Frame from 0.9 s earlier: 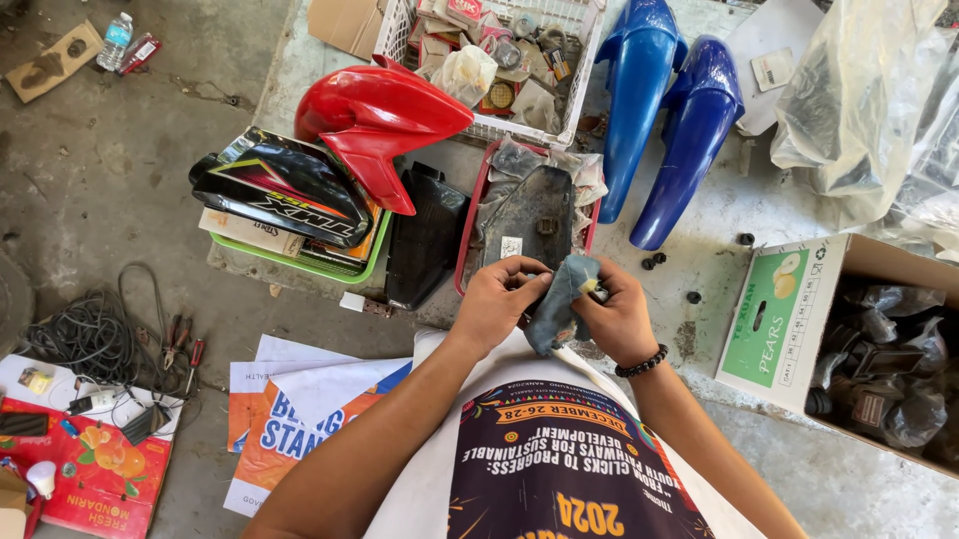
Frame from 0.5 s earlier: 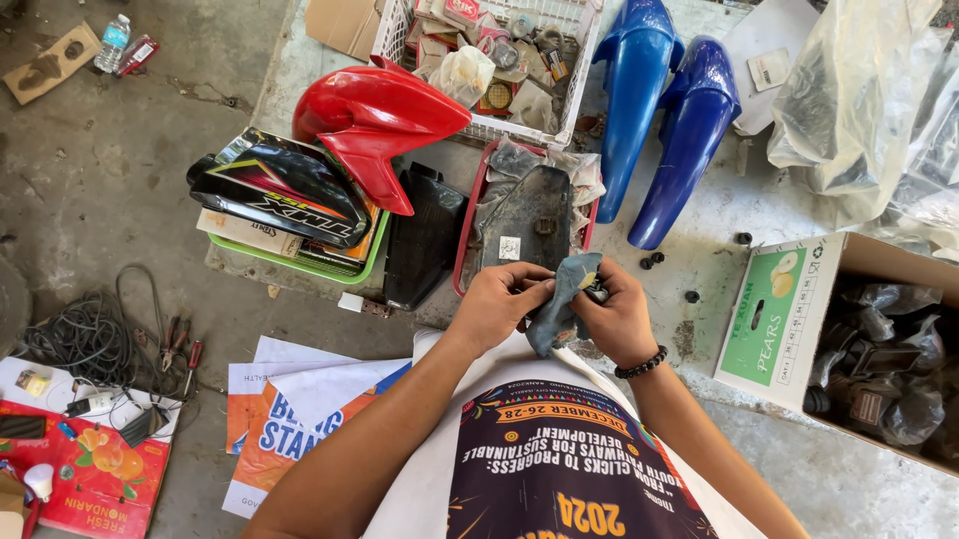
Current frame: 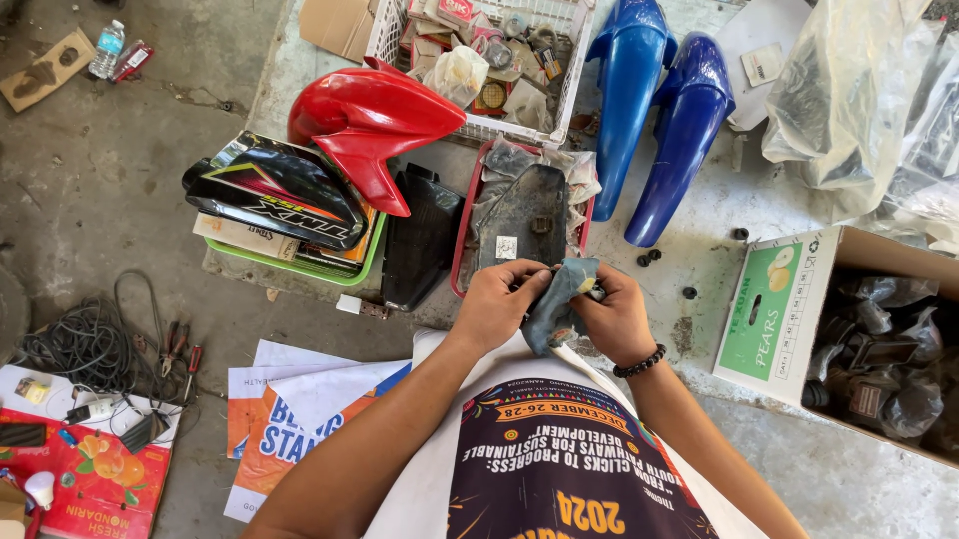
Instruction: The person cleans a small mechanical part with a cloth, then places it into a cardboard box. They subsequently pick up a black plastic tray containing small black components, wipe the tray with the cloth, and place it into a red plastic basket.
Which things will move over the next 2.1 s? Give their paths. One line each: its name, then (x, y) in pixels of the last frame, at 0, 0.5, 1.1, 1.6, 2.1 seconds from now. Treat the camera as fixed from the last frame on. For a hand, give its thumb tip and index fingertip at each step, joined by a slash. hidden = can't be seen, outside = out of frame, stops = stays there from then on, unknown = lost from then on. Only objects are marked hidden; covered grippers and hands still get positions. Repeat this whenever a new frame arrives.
blue-gray cloth: (557, 304) (559, 286) stops
left hand: (546, 277)/(551, 277) (547, 278)/(551, 284) (542, 281)/(540, 296) (548, 278)/(550, 288) (547, 276)/(552, 290)

